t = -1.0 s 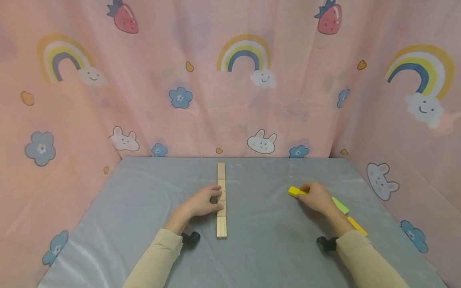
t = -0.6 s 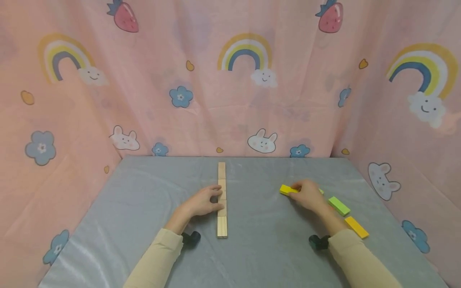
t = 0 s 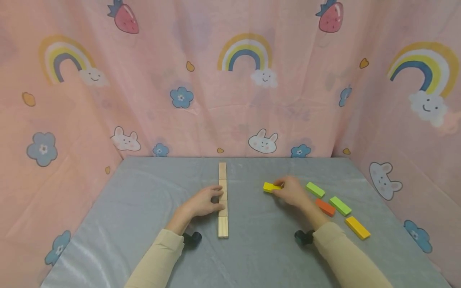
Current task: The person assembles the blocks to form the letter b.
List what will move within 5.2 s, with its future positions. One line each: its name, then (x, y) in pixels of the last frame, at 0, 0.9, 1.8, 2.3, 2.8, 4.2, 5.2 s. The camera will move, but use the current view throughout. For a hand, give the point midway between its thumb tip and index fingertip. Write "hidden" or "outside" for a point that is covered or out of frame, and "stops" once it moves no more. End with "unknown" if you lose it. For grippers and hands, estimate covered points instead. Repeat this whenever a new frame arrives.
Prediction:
yellow block: (272, 188) (245, 188) (235, 192) stops
right hand: (279, 187) (253, 187) (243, 190) (245, 190) (259, 192) (311, 203) (326, 208)

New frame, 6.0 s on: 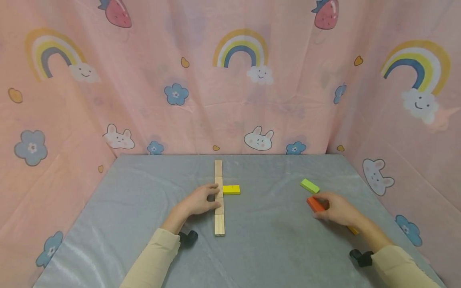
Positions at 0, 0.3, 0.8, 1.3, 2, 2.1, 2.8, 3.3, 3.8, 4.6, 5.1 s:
red-orange block: (316, 206) (310, 205) (293, 201) (273, 197) (255, 192) (253, 192) (249, 192) stops
right hand: (317, 206) (311, 205) (293, 200) (275, 195) (257, 192) (255, 192) (251, 192) (252, 192) (259, 192) (299, 205) (326, 214)

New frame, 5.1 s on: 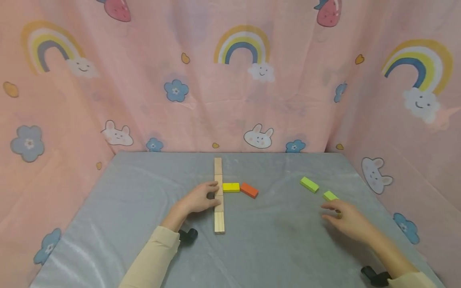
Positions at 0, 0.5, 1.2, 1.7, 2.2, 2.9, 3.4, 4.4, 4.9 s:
amber block: (350, 219) (349, 217) (345, 221) (332, 216) (311, 207) (282, 203) (267, 203) (262, 202) (263, 204)
right hand: (326, 212) (345, 215) (344, 220) (332, 215) (310, 206) (283, 202) (268, 202) (263, 202) (282, 205)

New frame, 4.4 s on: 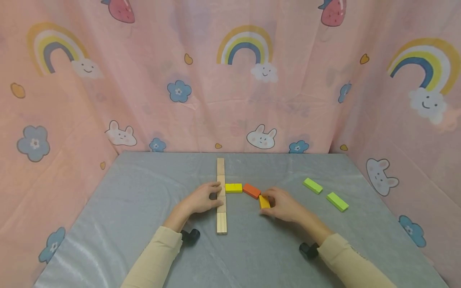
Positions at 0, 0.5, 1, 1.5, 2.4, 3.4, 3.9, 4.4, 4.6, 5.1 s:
light green block: (338, 202) (338, 202) (338, 202) (335, 199) (334, 204) (318, 207) (304, 210) (289, 215) (284, 217) (273, 223)
right hand: (266, 203) (285, 206) (309, 204) (328, 197) (338, 200) (321, 206) (308, 210) (293, 214) (288, 217) (277, 223)

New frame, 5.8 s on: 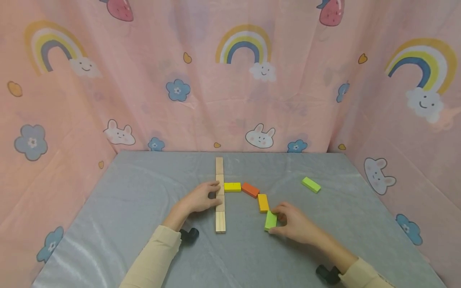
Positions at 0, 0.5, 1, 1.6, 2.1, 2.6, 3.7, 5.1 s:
light green block: (271, 221) (268, 223) (261, 222) stops
light green block: (311, 185) (311, 185) (311, 185) (311, 185) (311, 185) (311, 185) (311, 184) (293, 190)
right hand: (275, 222) (273, 223) (266, 224) (265, 223) (266, 221) (288, 206) (316, 180) (301, 189)

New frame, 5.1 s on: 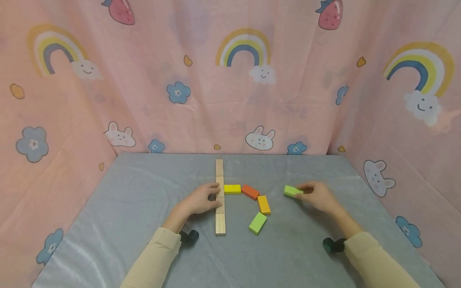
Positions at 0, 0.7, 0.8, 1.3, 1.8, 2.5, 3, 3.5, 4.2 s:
light green block: (293, 192) (267, 198) (264, 200) (250, 208) (241, 219) (235, 228) stops
right hand: (301, 191) (276, 198) (274, 199) (259, 209) (249, 219) (244, 228) (246, 225) (262, 220) (264, 225)

